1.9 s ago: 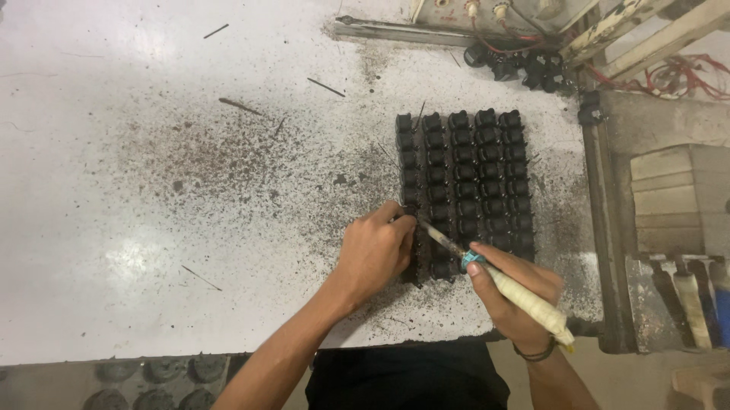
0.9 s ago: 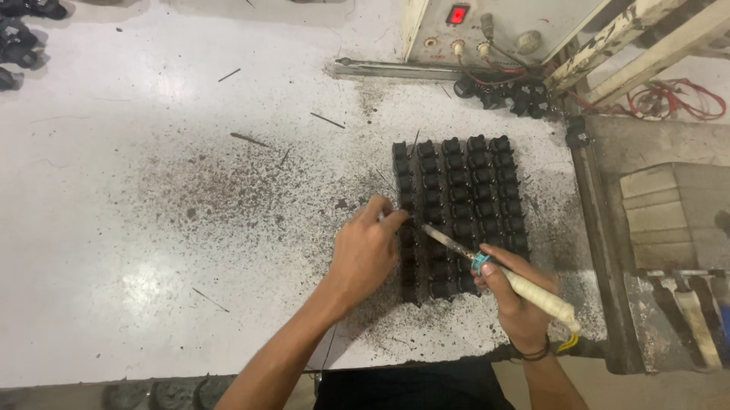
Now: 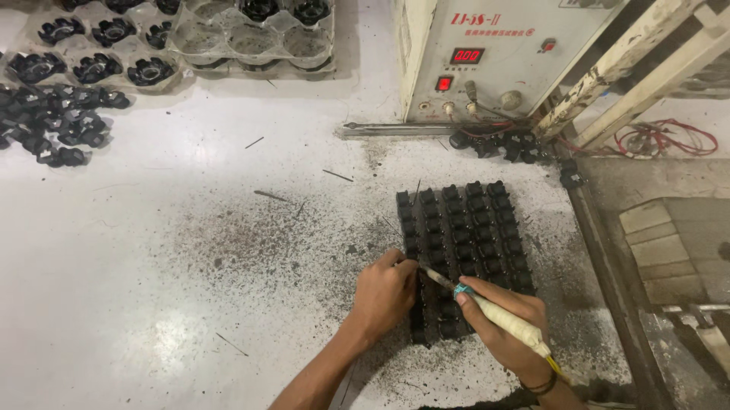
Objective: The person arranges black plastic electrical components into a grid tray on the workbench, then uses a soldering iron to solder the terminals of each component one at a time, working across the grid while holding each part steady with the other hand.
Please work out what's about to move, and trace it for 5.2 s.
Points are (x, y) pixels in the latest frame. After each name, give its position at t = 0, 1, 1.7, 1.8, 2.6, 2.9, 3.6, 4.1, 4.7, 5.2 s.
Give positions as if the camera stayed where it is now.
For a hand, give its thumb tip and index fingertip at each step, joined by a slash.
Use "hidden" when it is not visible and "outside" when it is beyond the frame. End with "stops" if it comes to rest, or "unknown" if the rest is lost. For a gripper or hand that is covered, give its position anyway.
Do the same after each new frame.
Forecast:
soldering iron with teal collar and yellow cord: (480, 305) (509, 301) (493, 289) (489, 284) (499, 271) (498, 265) (488, 254) (507, 247) (491, 239) (486, 233)
thin solder wire: (407, 263) (393, 246) (405, 253) (405, 253) (401, 216) (405, 236) (409, 233) (409, 207) (402, 218) (403, 219)
left hand: (409, 276)/(413, 269) (394, 259)/(401, 252) (404, 259)/(411, 254) (405, 261)/(411, 255) (386, 226)/(402, 217) (401, 247)/(409, 237) (408, 245)/(414, 236) (394, 218)/(407, 211) (402, 229)/(407, 222) (407, 228)/(409, 224)
right hand: (462, 298)/(467, 278) (504, 296)/(499, 275) (483, 280)/(480, 264) (476, 277)/(474, 262) (494, 265)/(487, 247) (492, 260)/(484, 244) (475, 246)/(473, 233) (495, 240)/(488, 226) (483, 232)/(476, 220) (478, 227)/(471, 215)

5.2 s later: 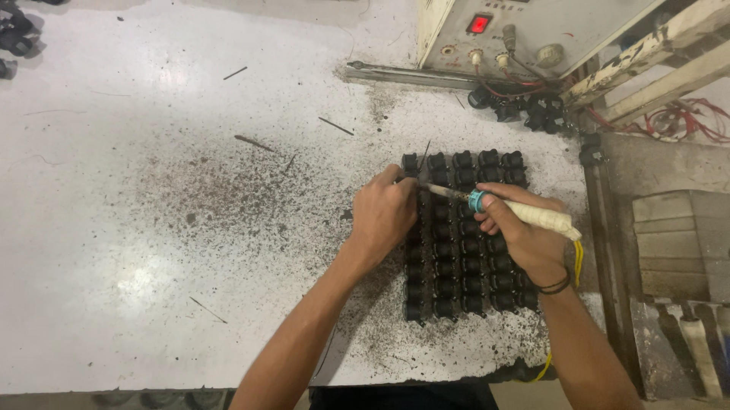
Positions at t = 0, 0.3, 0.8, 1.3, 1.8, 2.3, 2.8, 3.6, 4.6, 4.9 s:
soldering iron with teal collar and yellow cord: (496, 206) (496, 205) (506, 199) (497, 195) (493, 192) (491, 191) (544, 223) (723, 396) (664, 335) (664, 335)
soldering iron with cream handle and green cord: hidden hidden hidden hidden hidden hidden hidden (654, 312) (676, 383) (535, 334)
thin solder wire: (405, 180) (406, 178) (411, 108) (404, 161) (408, 164) (408, 162) (382, 145) (475, 386) (507, 379) (548, 373)
left hand: (408, 191)/(411, 187) (409, 186)/(411, 183) (397, 139)/(409, 130) (401, 173)/(409, 168) (405, 178)/(407, 177) (410, 168)/(412, 167) (375, 141)/(381, 138) (467, 377)/(475, 382) (500, 377)/(510, 375) (544, 371)/(549, 366)
right hand: (488, 199)/(482, 184) (485, 197)/(480, 181) (499, 190)/(492, 175) (491, 188)/(486, 174) (484, 184)/(478, 171) (482, 181)/(477, 168) (536, 213)/(528, 194) outside/(708, 378) (663, 396)/(682, 396) (537, 364)/(556, 345)

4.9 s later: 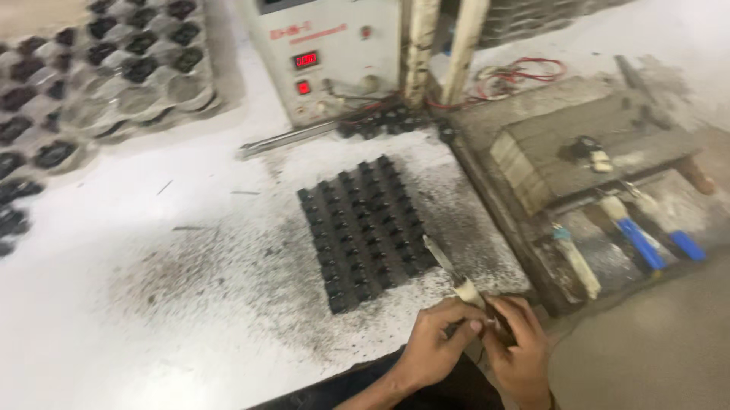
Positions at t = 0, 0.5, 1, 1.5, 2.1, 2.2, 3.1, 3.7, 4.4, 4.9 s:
soldering iron with cream handle and green cord: (470, 296) (425, 299) (422, 328) (417, 329) (421, 321) (417, 327) (417, 310) (413, 311) (414, 305) (433, 285)
thin solder wire: (479, 322) (401, 325) (335, 306) (338, 307) (336, 306) (335, 308) (325, 294) (334, 291) stops
left hand: (474, 322)/(479, 317) (385, 327)/(396, 319) (335, 317)/(338, 305) (339, 316)/(342, 308) (341, 318)/(343, 309) (340, 317)/(342, 308) (329, 297)/(333, 284) (338, 299)/(344, 291) (339, 298)/(343, 293) (329, 308)/(337, 298)
right hand: (481, 322)/(490, 298) (467, 299)/(425, 285) (427, 334)/(420, 315) (422, 334)/(412, 313) (428, 327)/(418, 308) (423, 333)/(414, 312) (422, 313)/(413, 297) (421, 314)/(412, 299) (420, 306)/(411, 291) (444, 287)/(434, 275)

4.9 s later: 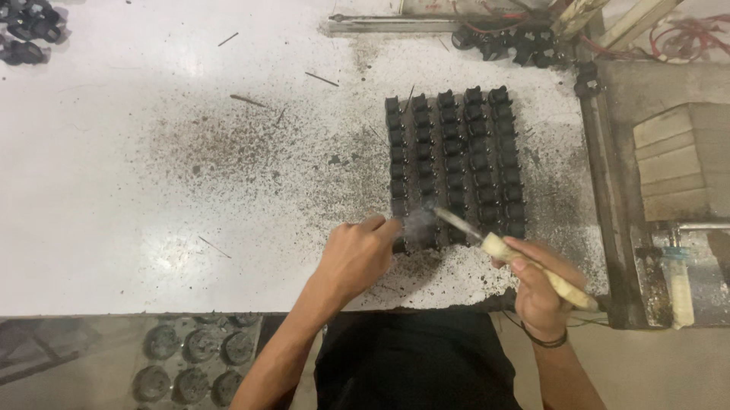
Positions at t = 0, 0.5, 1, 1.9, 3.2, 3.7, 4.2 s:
soldering iron with cream handle and green cord: (505, 253) (469, 249) (472, 248) (470, 247) (481, 270) (469, 275) (500, 231)
thin solder wire: (394, 224) (389, 204) (397, 202) (394, 201) (384, 219) (397, 223) (394, 198)
left hand: (381, 236)/(392, 228) (388, 210)/(399, 202) (392, 212)/(398, 209) (390, 210)/(397, 205) (388, 229)/(393, 220) (394, 237)/(398, 228) (375, 209)/(385, 207)
right hand: (519, 260)/(512, 243) (478, 255)/(473, 236) (480, 252)/(474, 237) (481, 251)/(474, 233) (489, 273)/(484, 254) (476, 279)/(474, 260) (516, 240)/(508, 228)

